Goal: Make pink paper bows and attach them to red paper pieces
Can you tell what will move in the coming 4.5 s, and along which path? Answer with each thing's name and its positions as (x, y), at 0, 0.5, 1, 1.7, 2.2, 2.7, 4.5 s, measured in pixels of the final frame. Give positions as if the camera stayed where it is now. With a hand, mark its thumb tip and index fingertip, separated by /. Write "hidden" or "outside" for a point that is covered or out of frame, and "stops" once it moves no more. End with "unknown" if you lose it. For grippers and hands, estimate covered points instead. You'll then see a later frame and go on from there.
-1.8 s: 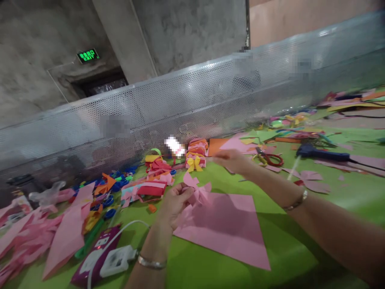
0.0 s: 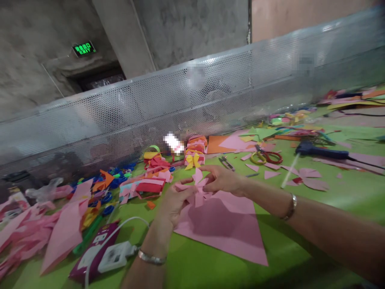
pink paper bow: (198, 187) (196, 188) (197, 182) (182, 181) (185, 183) (174, 181) (190, 184)
yellow and red handled scissors: (264, 156) (264, 156) (264, 156) (258, 146) (242, 156) (218, 172) (205, 190)
left hand: (199, 188)/(192, 180) (199, 188)/(193, 184) (196, 185)/(191, 181) (182, 180)/(177, 179) (180, 184)/(173, 179) (176, 183)/(165, 178) (193, 188)/(184, 181)
right hand: (204, 192)/(196, 171) (201, 194)/(195, 169) (199, 196)/(192, 168) (246, 156)/(250, 156) unknown

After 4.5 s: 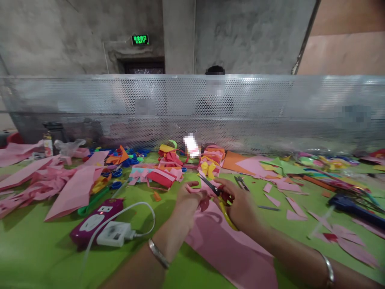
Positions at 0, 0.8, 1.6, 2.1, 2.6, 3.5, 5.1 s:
pink paper bow: (206, 189) (194, 181) (197, 184) (199, 184) (200, 186) (200, 185) hidden
yellow and red handled scissors: (221, 201) (246, 199) (236, 212) stops
left hand: (208, 194)/(200, 184) (196, 187)/(188, 178) (200, 188)/(192, 181) (201, 189)/(194, 182) (202, 191)/(195, 183) (203, 190)/(197, 185) unknown
right hand: (217, 198)/(213, 182) (229, 202)/(229, 198) (220, 213)/(220, 215) (219, 214)/(222, 217) (221, 217)/(223, 219) (221, 213)/(225, 218) (221, 217)/(225, 219)

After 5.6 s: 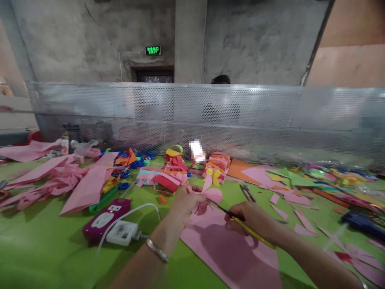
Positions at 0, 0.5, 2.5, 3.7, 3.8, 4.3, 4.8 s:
pink paper bow: hidden (209, 197) (213, 200) (201, 184) stops
yellow and red handled scissors: (239, 221) (241, 223) (242, 200) (233, 212) (233, 213) (234, 215) (236, 217)
right hand: (227, 226)/(229, 229) (227, 226)/(232, 231) (225, 199)/(227, 192) (220, 209)/(230, 214) (220, 210)/(232, 217) (220, 212)/(234, 220) (223, 215)/(228, 221)

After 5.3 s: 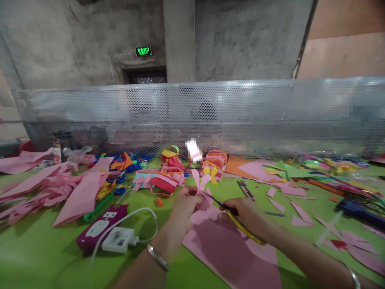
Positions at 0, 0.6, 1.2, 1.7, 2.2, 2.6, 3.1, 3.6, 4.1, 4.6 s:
pink paper bow: (200, 189) (200, 189) (202, 189) (201, 189) (203, 191) (204, 191) (207, 194) (210, 196) (215, 203) (216, 211)
yellow and red handled scissors: (232, 215) (232, 216) (230, 215) (230, 214) (230, 214) (245, 192) (268, 199) (278, 196) stops
left hand: (204, 200)/(199, 191) (204, 200)/(200, 191) (205, 201)/(202, 192) (205, 203)/(203, 194) (207, 206)/(203, 195) (209, 204)/(203, 194) (213, 198)/(207, 195) (211, 196)/(207, 204) (218, 204)/(212, 196) (220, 207)/(216, 201)
right hand: (219, 213)/(225, 218) (218, 214)/(226, 217) (219, 214)/(230, 218) (220, 212)/(230, 215) (219, 212)/(231, 217) (235, 193)/(240, 194) (263, 186)/(257, 189) (234, 193)/(227, 187) (224, 198)/(218, 187) (225, 194)/(223, 184)

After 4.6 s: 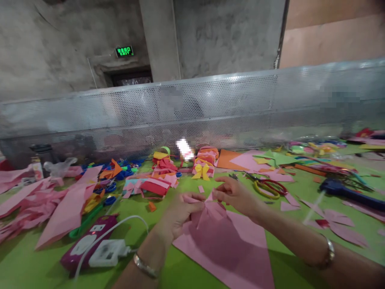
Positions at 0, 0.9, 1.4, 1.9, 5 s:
pink paper bow: (208, 210) (208, 215) (207, 219) (202, 220) (210, 213)
dark blue hot glue gun: (347, 192) (348, 186) (312, 167) (221, 204) outside
left hand: (211, 206)/(207, 200) (203, 212)/(207, 201) (194, 216)/(202, 208) (204, 228)/(201, 214) (201, 210)/(199, 213)
right hand: (215, 191)/(213, 181) (348, 195)/(339, 186) (300, 177)/(311, 188) (228, 210)/(239, 218) outside

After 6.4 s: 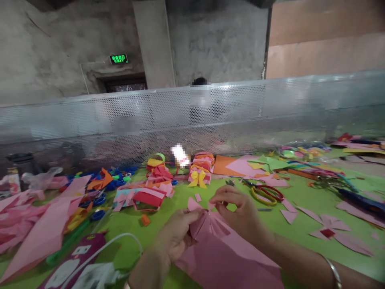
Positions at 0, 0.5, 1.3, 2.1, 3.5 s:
left hand: (206, 210)/(205, 211) (205, 211)/(206, 212) (205, 210)/(206, 213) (214, 222)/(210, 216) (206, 222)/(203, 213)
right hand: (218, 202)/(209, 205) (218, 205)/(206, 207) (217, 206)/(205, 210) (215, 206)/(203, 210) (211, 208)/(204, 212)

